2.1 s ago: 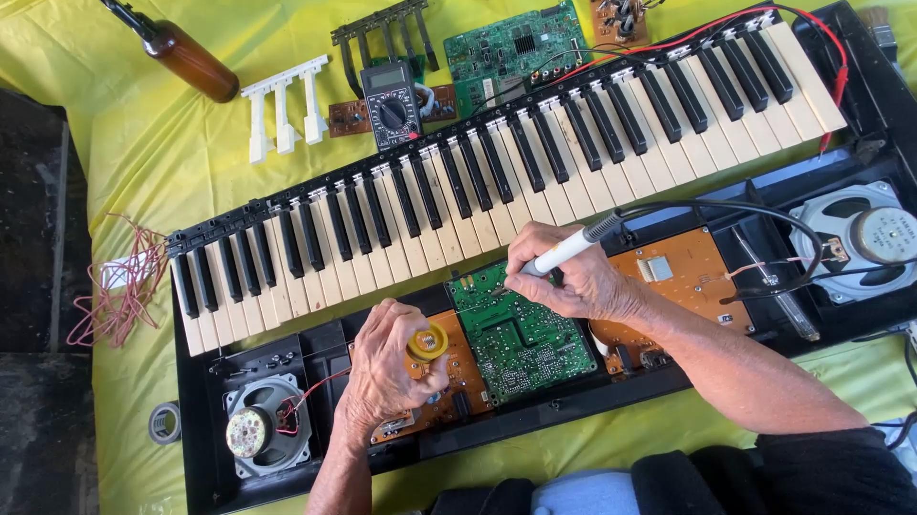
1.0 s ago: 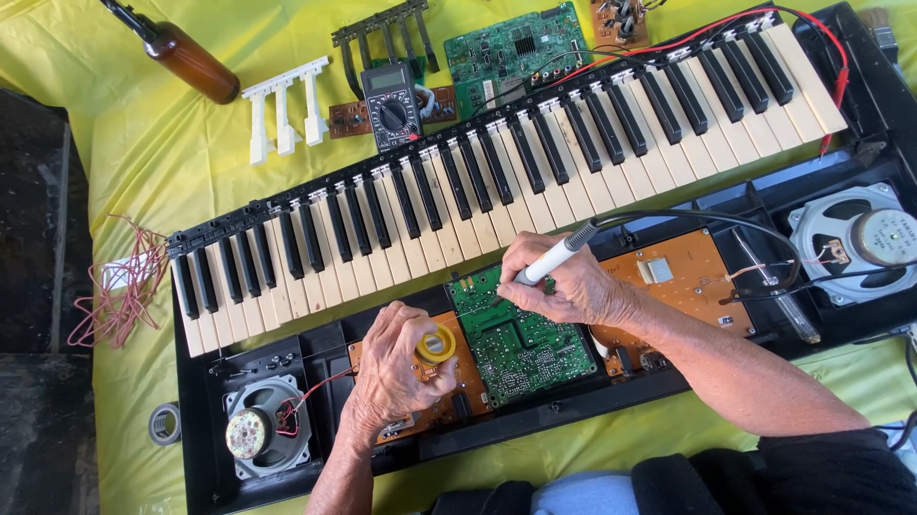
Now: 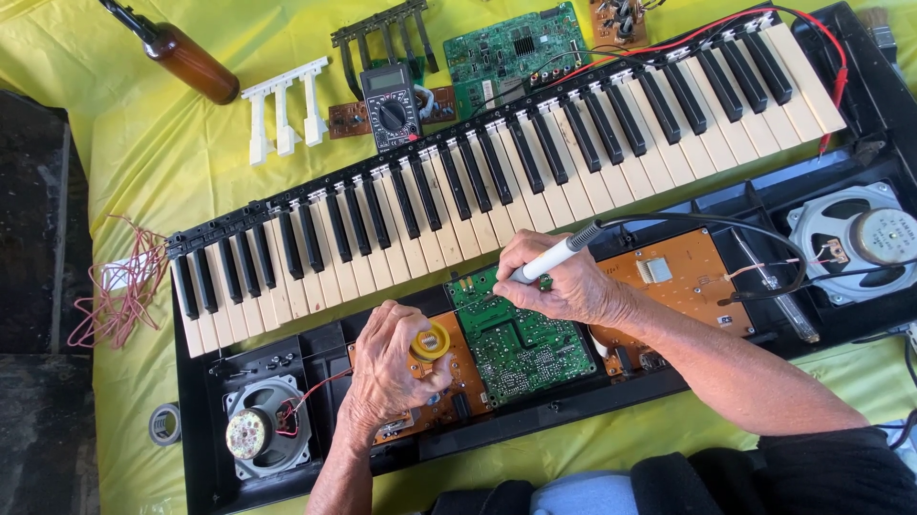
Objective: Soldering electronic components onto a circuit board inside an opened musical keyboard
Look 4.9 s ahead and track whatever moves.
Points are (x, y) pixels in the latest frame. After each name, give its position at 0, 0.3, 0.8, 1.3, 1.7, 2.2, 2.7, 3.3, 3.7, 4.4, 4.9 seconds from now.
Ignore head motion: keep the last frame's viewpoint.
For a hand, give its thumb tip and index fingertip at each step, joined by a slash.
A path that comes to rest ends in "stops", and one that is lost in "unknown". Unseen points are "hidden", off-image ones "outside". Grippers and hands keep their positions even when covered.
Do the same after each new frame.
white and grey soldering iron: (542, 263) (539, 264) (538, 267) (536, 268) (535, 266) (537, 264) (537, 266) (534, 267) (550, 253) stops
yellow solder wire spool: (428, 340) (425, 342) (422, 345) (417, 342) (413, 339) (410, 338) (412, 340) (416, 342) (416, 339) (433, 339) (425, 335)
right hand: (496, 289)/(506, 282) (494, 292)/(503, 280) (492, 297)/(500, 285) (486, 289)/(494, 283) (488, 286)/(494, 279) (487, 284)/(492, 273) (482, 293)/(488, 280) (485, 294)/(487, 282) (495, 273)/(499, 266) (504, 264)/(511, 266) (500, 265)/(504, 261)

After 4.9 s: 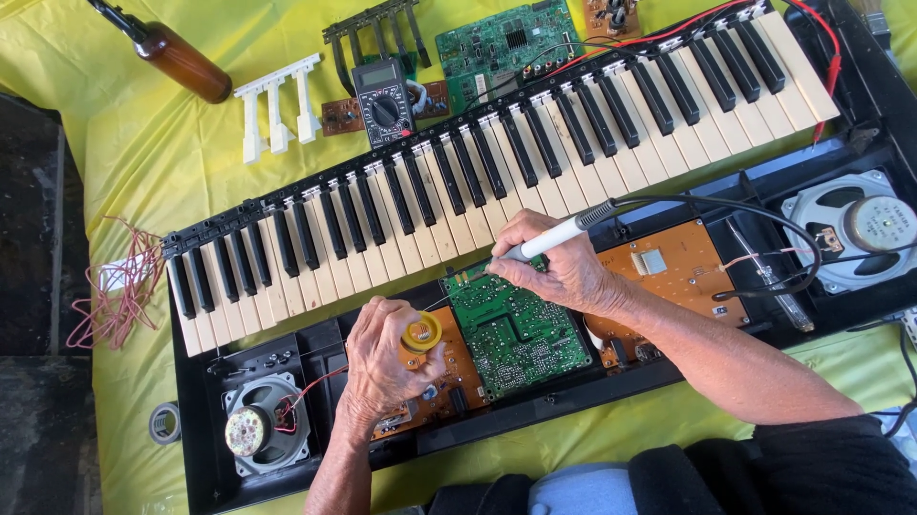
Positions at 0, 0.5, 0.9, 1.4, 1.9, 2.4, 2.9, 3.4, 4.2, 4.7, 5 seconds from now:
white and grey soldering iron: (546, 240) (543, 240) (541, 242) (540, 243) (547, 235) (551, 230) (554, 226) (559, 220) (563, 213) (566, 207) (568, 201)
yellow solder wire spool: (420, 330) (418, 331) (421, 332) (424, 335) (430, 334) (436, 331) stops
left hand: (438, 340)/(419, 321) (436, 338)/(418, 321) (440, 339)/(421, 321) (443, 342)/(424, 326) (449, 343)/(429, 327) (450, 339)/(433, 324) stops
right hand: (493, 260)/(497, 256) (491, 263)/(497, 255) (489, 265)/(496, 259) (489, 266)/(498, 261) (496, 255)/(506, 260) (504, 245)/(514, 252) (507, 241)/(516, 248) (512, 234)/(523, 243) (518, 231)/(529, 239) (522, 223)/(534, 232) (529, 218)/(539, 227)

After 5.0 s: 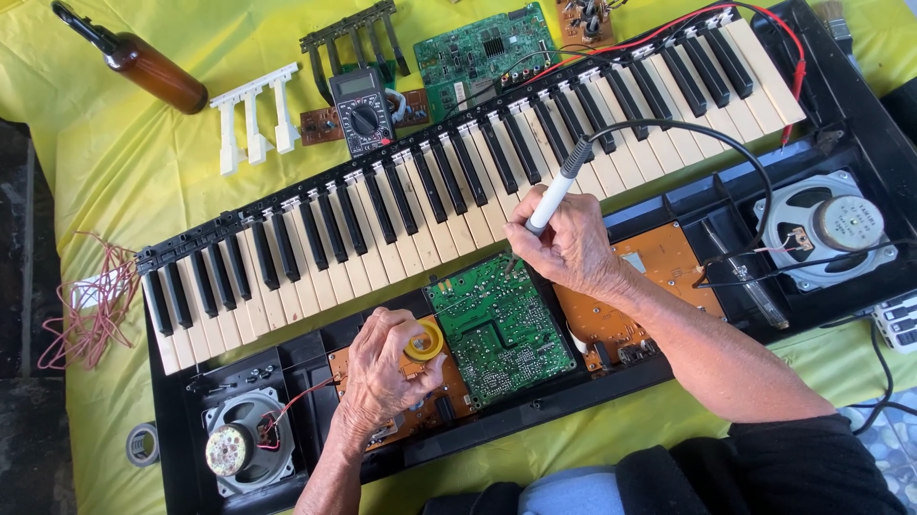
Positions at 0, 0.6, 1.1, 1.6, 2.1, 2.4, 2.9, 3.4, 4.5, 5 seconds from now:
white and grey soldering iron: (547, 206) (550, 206) (552, 200) (565, 226) (577, 247) (535, 248) (515, 273) (518, 277) (541, 254) (535, 266)
yellow solder wire spool: (423, 340) (422, 341) (451, 324) (446, 315) (433, 313) (427, 310) (445, 312) (439, 304) (423, 311) (418, 307)
left hand: (440, 350)/(422, 335) (437, 350)/(420, 333) (466, 332)/(455, 319) (457, 327)/(450, 315) (447, 320)/(429, 317) (441, 318)/(424, 314) (462, 318)/(447, 312) (454, 312)/(440, 306) (440, 324)/(425, 299) (436, 318)/(406, 293)
right hand: (510, 224)/(520, 233) (513, 220)/(525, 231) (510, 217)/(525, 228) (502, 225)/(507, 221) (523, 216)/(517, 251) (487, 235)/(488, 232) (474, 268)/(480, 245) (477, 266)/(482, 243) (485, 269)/(487, 253) (484, 279)/(489, 264)

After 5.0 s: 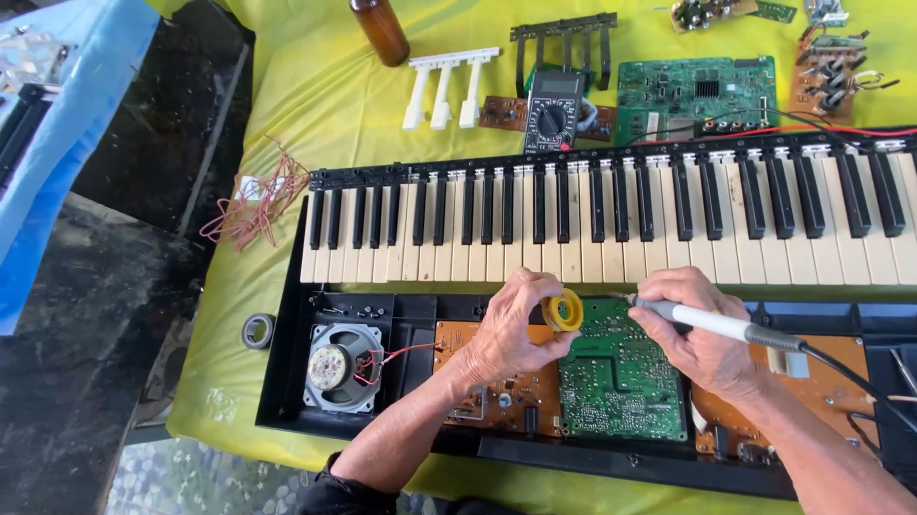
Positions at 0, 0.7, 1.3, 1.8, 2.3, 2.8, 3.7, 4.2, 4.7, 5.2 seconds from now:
white and grey soldering iron: (702, 319) (686, 354) (710, 357) (690, 382) (719, 351) (688, 338) (687, 344) (685, 347) (687, 350) (675, 350)
yellow solder wire spool: (562, 310) (563, 290) (551, 313) (536, 328) (506, 348) (522, 353) (543, 349) stops
left hand: (572, 328)/(560, 293) (571, 313)/(557, 268) (558, 334)/(544, 291) (544, 347)/(529, 309) (520, 368)/(490, 331) (540, 371)/(505, 340) (561, 360)/(532, 336) (560, 361)/(529, 338) stops
right hand: (637, 310)/(648, 297) (630, 324)/(632, 283) (641, 313)/(649, 303) (631, 340)/(634, 334) (713, 369)/(661, 298) (627, 339)/(627, 308) (629, 338)/(632, 320) (628, 341)/(630, 321) (628, 343)/(630, 322) (618, 344)/(631, 326)

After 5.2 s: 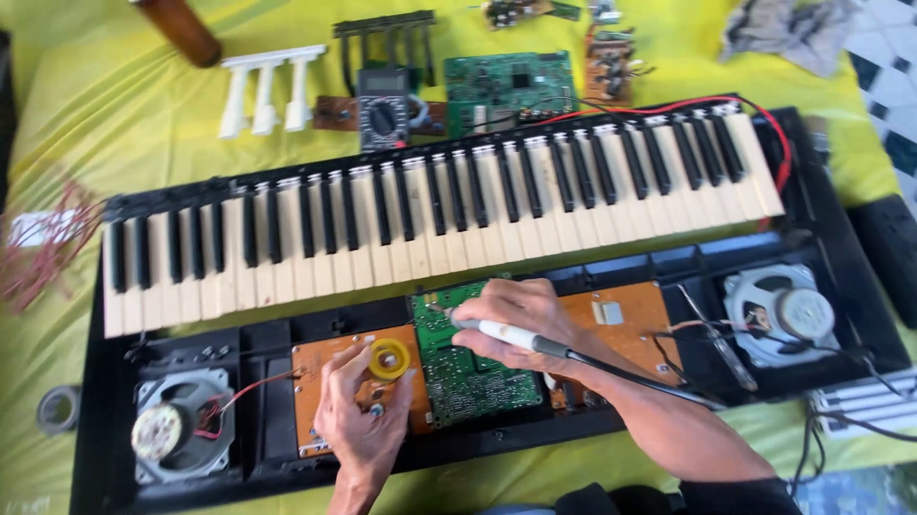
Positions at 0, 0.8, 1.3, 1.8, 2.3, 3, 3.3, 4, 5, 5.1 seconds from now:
white and grey soldering iron: (502, 330) (510, 339) (499, 325) (487, 336) (482, 340) (514, 313) (514, 314) (499, 337) stops
yellow solder wire spool: (387, 359) (385, 360) (377, 382) (380, 390) (368, 392) (387, 389) (383, 388) (354, 390) (373, 391) (373, 392)
left hand: (406, 365)/(369, 353) (405, 369)/(375, 354) (403, 397)/(373, 382) (403, 413)/(380, 390) (387, 414)/(370, 393) (399, 419)/(387, 390) (394, 415)/(386, 381) (370, 412)/(358, 398) (396, 399)/(377, 396) (393, 401)/(375, 397)
right hand: (452, 336)/(460, 317) (455, 342)/(456, 317) (457, 337)/(454, 301) (454, 346)/(444, 319) (450, 345)/(441, 329) (475, 314)/(480, 301) (475, 315)/(481, 302) (465, 341)/(459, 321) (460, 314)/(445, 309) (459, 318)/(452, 310)

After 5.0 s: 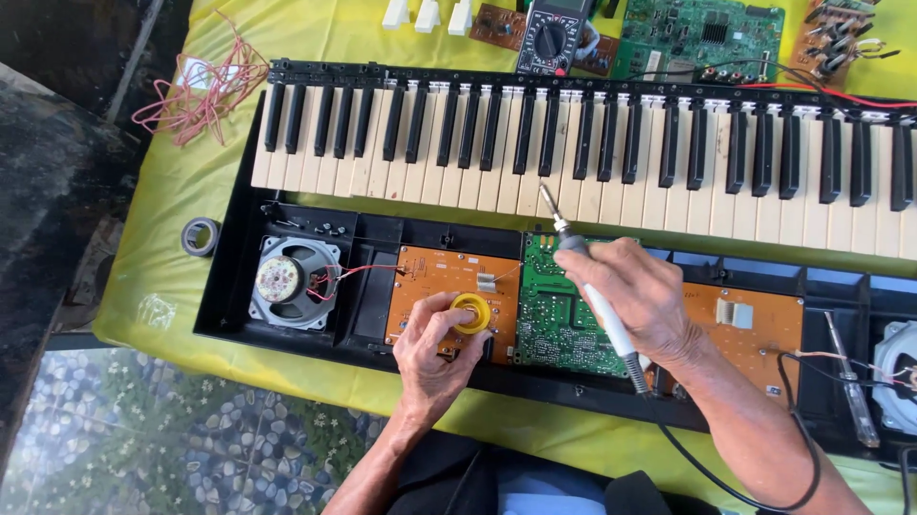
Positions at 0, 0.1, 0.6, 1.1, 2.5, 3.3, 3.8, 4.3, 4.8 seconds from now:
white and grey soldering iron: (600, 303) (609, 302) (614, 312) (634, 312) (641, 319) (636, 318) stops
right hand: (575, 267)/(565, 256) (574, 270)/(572, 259) (560, 272)/(584, 223) (556, 292)/(565, 250) (565, 283)/(573, 283) (562, 286)/(571, 283) (560, 288)/(568, 284) stops

